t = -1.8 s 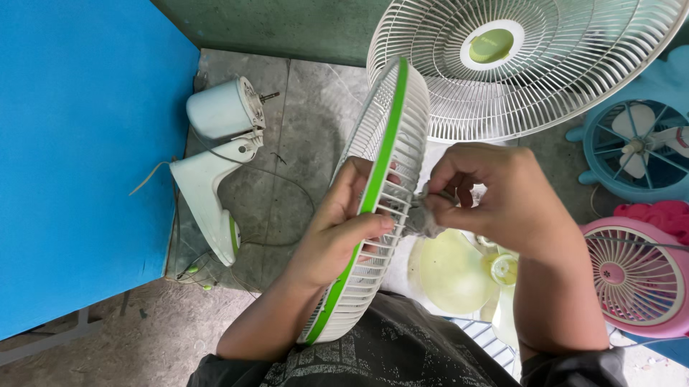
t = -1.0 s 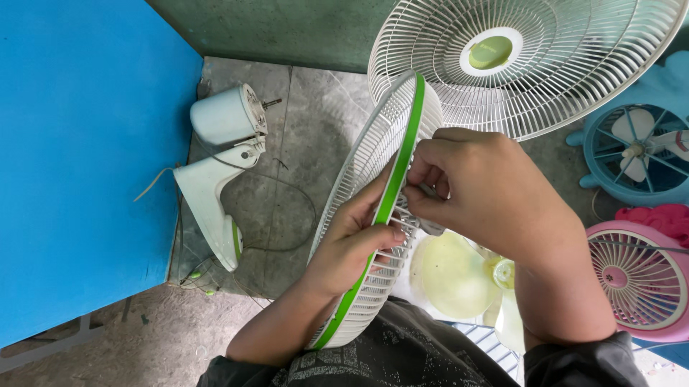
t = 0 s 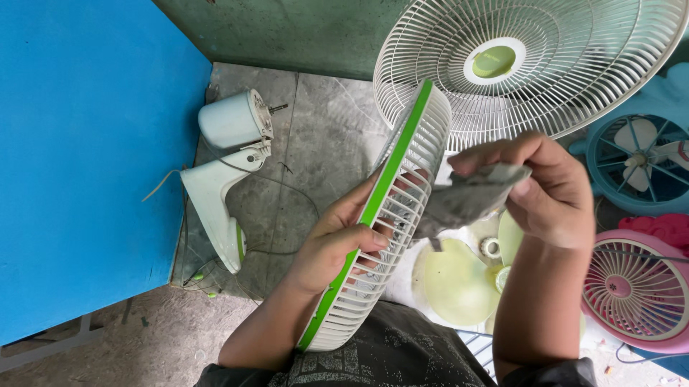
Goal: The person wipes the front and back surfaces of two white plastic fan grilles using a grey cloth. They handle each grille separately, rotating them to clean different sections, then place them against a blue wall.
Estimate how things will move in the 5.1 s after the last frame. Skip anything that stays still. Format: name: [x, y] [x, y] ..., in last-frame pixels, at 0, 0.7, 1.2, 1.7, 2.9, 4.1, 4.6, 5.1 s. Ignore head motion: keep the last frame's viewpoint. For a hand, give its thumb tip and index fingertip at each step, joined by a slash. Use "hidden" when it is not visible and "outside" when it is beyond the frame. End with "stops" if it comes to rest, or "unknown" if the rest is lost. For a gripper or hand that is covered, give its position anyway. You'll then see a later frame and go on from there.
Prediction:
white fan grille with green rim: [381, 215] [384, 215] [387, 216] [383, 214] [369, 217] [373, 218] [367, 219] [377, 224]
grey cloth: [465, 200] [453, 178] [452, 182] [460, 193] [436, 205] [416, 201] [426, 220] [457, 195]
left hand: [377, 245]/[399, 168] [391, 243]/[410, 180] [394, 247]/[408, 170] [382, 244]/[396, 164] [383, 220]/[390, 143] [400, 198]/[396, 184] [388, 208]/[381, 179] [401, 220]/[403, 153]
right hand: [497, 192]/[492, 184] [424, 173]/[433, 161] [430, 189]/[448, 172] [446, 190]/[443, 180] [413, 215]/[423, 208] [407, 186]/[411, 167] [428, 196]/[425, 186] [441, 175]/[442, 159]

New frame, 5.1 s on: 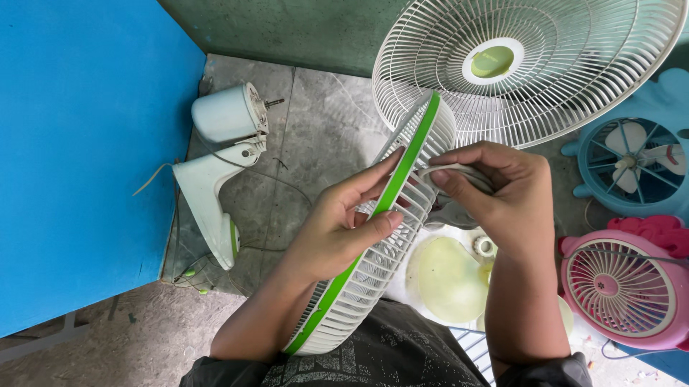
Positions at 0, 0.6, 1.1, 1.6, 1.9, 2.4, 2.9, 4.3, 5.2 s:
grey cloth: [454, 196] [455, 185] [463, 199] [440, 192] [439, 198] [461, 199] [444, 192] [452, 209] [446, 200]
left hand: [399, 219]/[401, 153] [408, 233]/[419, 167] [396, 230]/[403, 161] [401, 231]/[407, 163] [402, 233]/[409, 167] [399, 232]/[404, 159] [387, 228]/[396, 160] [364, 267]/[392, 184] [355, 267]/[387, 181]
right hand: [439, 175]/[440, 160] [437, 195]/[453, 186] [445, 188]/[453, 184] [418, 202]/[436, 191] [415, 218]/[431, 194] [443, 189]/[469, 184] [424, 210]/[442, 186] [430, 223]/[451, 214] [426, 210]/[443, 203]

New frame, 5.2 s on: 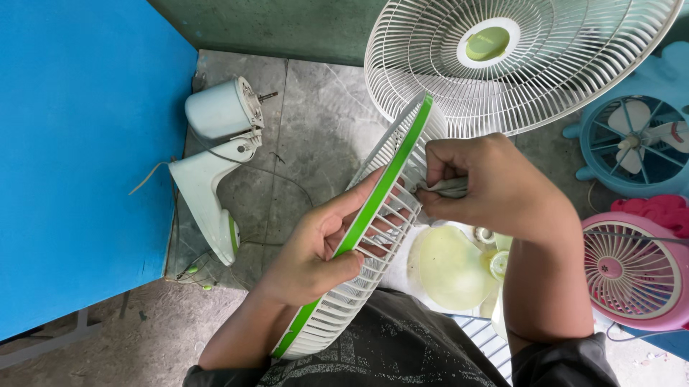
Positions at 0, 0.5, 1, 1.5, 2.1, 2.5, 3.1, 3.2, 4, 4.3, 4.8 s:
white fan grille with green rim: [368, 226] [367, 227] [366, 228] [364, 230] [336, 216] [336, 216] [314, 184] [318, 172] [370, 137] [364, 155] [358, 169]
grey cloth: [446, 190] [441, 169] [448, 191] [444, 184] [443, 177] [405, 166] [394, 205] [382, 217] [463, 181] [453, 178] [433, 187]
left hand: [353, 262]/[383, 173] [355, 263]/[384, 170] [354, 268]/[382, 172] [354, 265]/[381, 174] [313, 243]/[332, 160] [318, 242]/[337, 162] [295, 179]/[299, 92] [305, 156]/[301, 74] [368, 123]/[334, 60] [330, 176]/[294, 146] [401, 287]/[416, 252]
right hand: [425, 202]/[442, 193] [420, 176]/[434, 169] [439, 159]/[462, 157] [422, 181]/[439, 176] [463, 138]/[468, 130] [395, 137]/[392, 126] [431, 165]/[415, 157] [424, 228]/[402, 170] [457, 165]/[486, 120] [501, 130]/[486, 112] [461, 145]/[457, 137]

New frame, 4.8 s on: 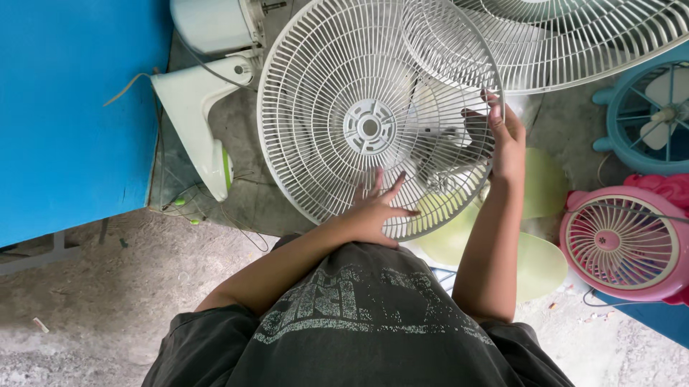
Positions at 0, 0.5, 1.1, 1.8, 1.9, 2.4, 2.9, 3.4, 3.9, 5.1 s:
white fan grille with green rim: [375, 120] [363, 120] [359, 126] [366, 126] [366, 126] [366, 126] [366, 126] [366, 126] [360, 122] [372, 133]
grey cloth: [450, 151] [502, 129] [430, 178] [375, 158] [370, 177] [367, 137] [354, 101] [349, 111] [332, 134] [319, 163]
left hand: [397, 251]/[418, 217] [403, 224]/[416, 223] [423, 179]/[419, 139] [345, 218]/[334, 160] [343, 214]/[336, 160] [352, 222]/[341, 164] [357, 220]/[345, 163] [345, 181]/[347, 155] [277, 163]/[264, 137] [287, 158]/[273, 138]
right hand: [495, 108]/[489, 97] [556, 121]/[576, 91] [492, 188]/[511, 170] [365, 191]/[361, 172] [364, 204]/[362, 190] [356, 166]/[348, 135] [351, 133]/[340, 101] [354, 132]/[351, 99] [324, 159]/[304, 140] [320, 195]/[306, 178]

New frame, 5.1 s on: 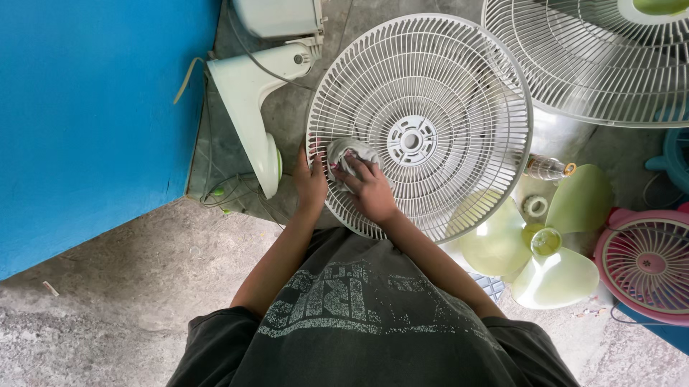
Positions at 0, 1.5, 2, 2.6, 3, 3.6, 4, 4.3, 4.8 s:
white fan grille with green rim: [417, 133] [422, 135] [423, 136] [429, 135] [427, 140] [421, 141] [433, 143] stops
grey cloth: [351, 157] [346, 127] [365, 110] [380, 114] [376, 86] [401, 73] [415, 101] [430, 62] [445, 71]
left hand: [319, 150]/[307, 128] [317, 166]/[310, 136] [321, 159]/[312, 135] [321, 127]/[320, 109] [322, 126]/[317, 107] [318, 130]/[314, 106] [333, 138]/[329, 102] [395, 175]/[400, 115] [389, 181]/[406, 119]
right hand: [348, 190]/[337, 172] [343, 149]/[342, 131] [370, 134]/[366, 115] [384, 131]/[379, 116] [373, 109]/[370, 82] [397, 96]/[394, 75] [413, 106]/[410, 90] [423, 89]/[422, 56] [437, 92]/[438, 65]

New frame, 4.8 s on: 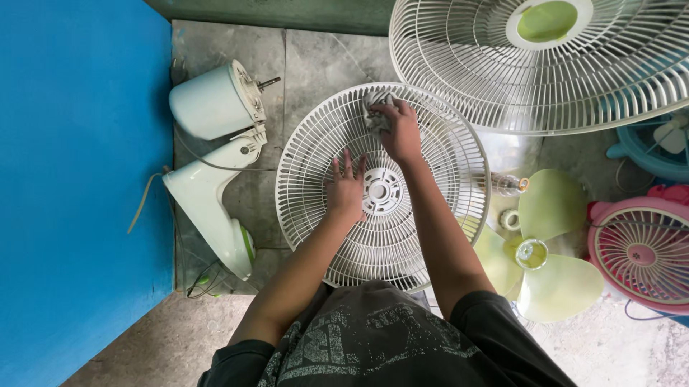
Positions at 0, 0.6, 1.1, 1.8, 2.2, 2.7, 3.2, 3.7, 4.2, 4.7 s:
grey cloth: [379, 111] [397, 115] [391, 158] [390, 171] [420, 150] [416, 183] [409, 181] [437, 174] [417, 199] [387, 222]
left hand: [362, 219]/[362, 159] [362, 216]/[360, 154] [361, 213]/[364, 155] [358, 215]/[371, 157] [375, 232]/[377, 173] [373, 229]/[376, 172] [370, 228]/[376, 172] [370, 232]/[360, 176] [368, 243]/[357, 188] [367, 241]/[358, 187]
right hand: [379, 130]/[371, 108] [395, 133]/[390, 103] [391, 155]/[388, 137] [389, 186]/[388, 161] [417, 172]/[414, 139] [415, 186]/[416, 164] [402, 208]/[397, 176] [421, 191]/[435, 163] [416, 207]/[419, 186] [392, 238]/[388, 222]

